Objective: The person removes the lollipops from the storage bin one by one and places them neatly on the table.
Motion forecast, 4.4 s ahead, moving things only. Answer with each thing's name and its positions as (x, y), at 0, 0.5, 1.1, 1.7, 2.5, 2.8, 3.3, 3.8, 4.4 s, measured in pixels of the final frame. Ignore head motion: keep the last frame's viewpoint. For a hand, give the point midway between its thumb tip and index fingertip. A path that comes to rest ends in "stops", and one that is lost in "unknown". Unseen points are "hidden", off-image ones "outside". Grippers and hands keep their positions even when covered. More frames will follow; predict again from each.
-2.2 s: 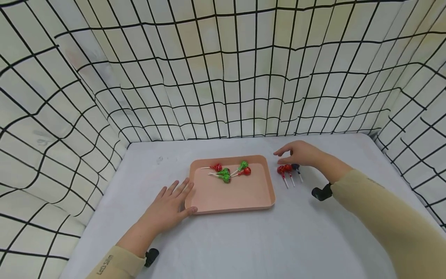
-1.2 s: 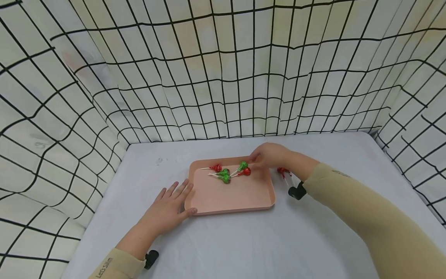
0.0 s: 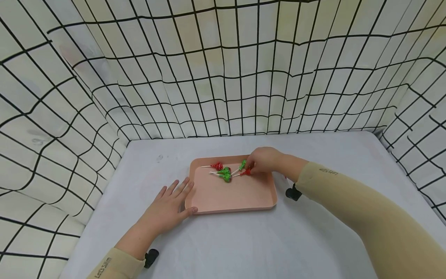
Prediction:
red lollipop: (246, 172) (250, 179) stops

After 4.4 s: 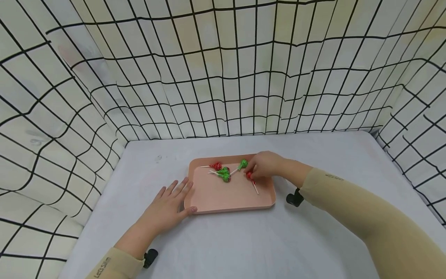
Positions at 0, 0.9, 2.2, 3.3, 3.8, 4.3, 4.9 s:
red lollipop: (250, 177) (258, 168) (309, 162) (305, 164) stops
right hand: (239, 176) (247, 165) (295, 160) (291, 162) (291, 158) (285, 157) (268, 156)

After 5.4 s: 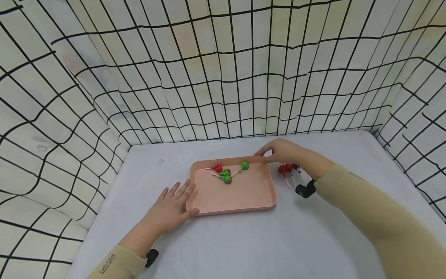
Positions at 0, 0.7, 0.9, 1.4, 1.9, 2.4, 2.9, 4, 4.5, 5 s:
green lollipop: (244, 166) (244, 166) (244, 166) (243, 167) (243, 167) (246, 172) (246, 172) (247, 176) stops
right hand: (250, 159) (239, 165) (238, 166) (236, 167) (237, 166) (238, 170) (237, 168) (237, 173) stops

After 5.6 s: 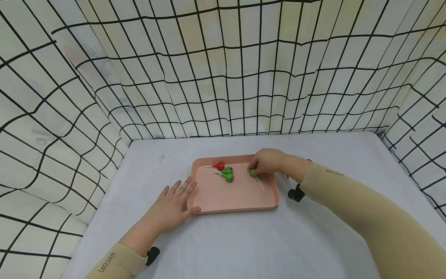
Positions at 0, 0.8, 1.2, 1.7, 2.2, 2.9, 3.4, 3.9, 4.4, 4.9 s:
green lollipop: (253, 174) (256, 166) (265, 160) (291, 161) (315, 163) stops
right hand: (242, 173) (244, 164) (253, 159) (278, 158) (301, 160) (304, 163) (304, 161) (303, 158) (295, 157) (280, 157)

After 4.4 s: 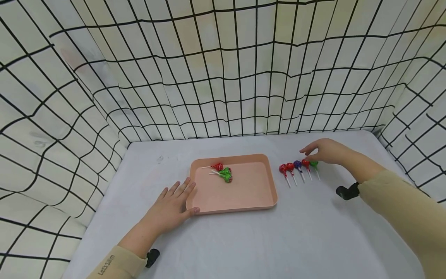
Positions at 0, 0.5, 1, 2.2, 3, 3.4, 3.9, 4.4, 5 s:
right hand: (293, 157) (278, 157) (260, 158) (223, 175) (219, 179) (222, 181) stops

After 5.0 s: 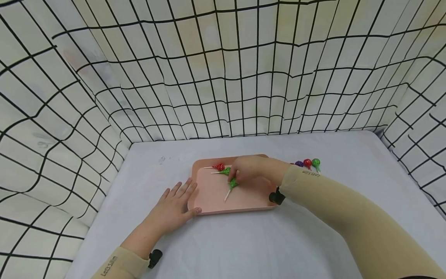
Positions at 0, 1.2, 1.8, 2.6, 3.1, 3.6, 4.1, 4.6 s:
green lollipop: (233, 184) (232, 184) (233, 184) (237, 179) (245, 170) (260, 162) (282, 159) (310, 159)
right hand: (224, 181) (222, 183) (223, 183) (226, 177) (235, 169) (249, 161) (271, 158) (299, 157)

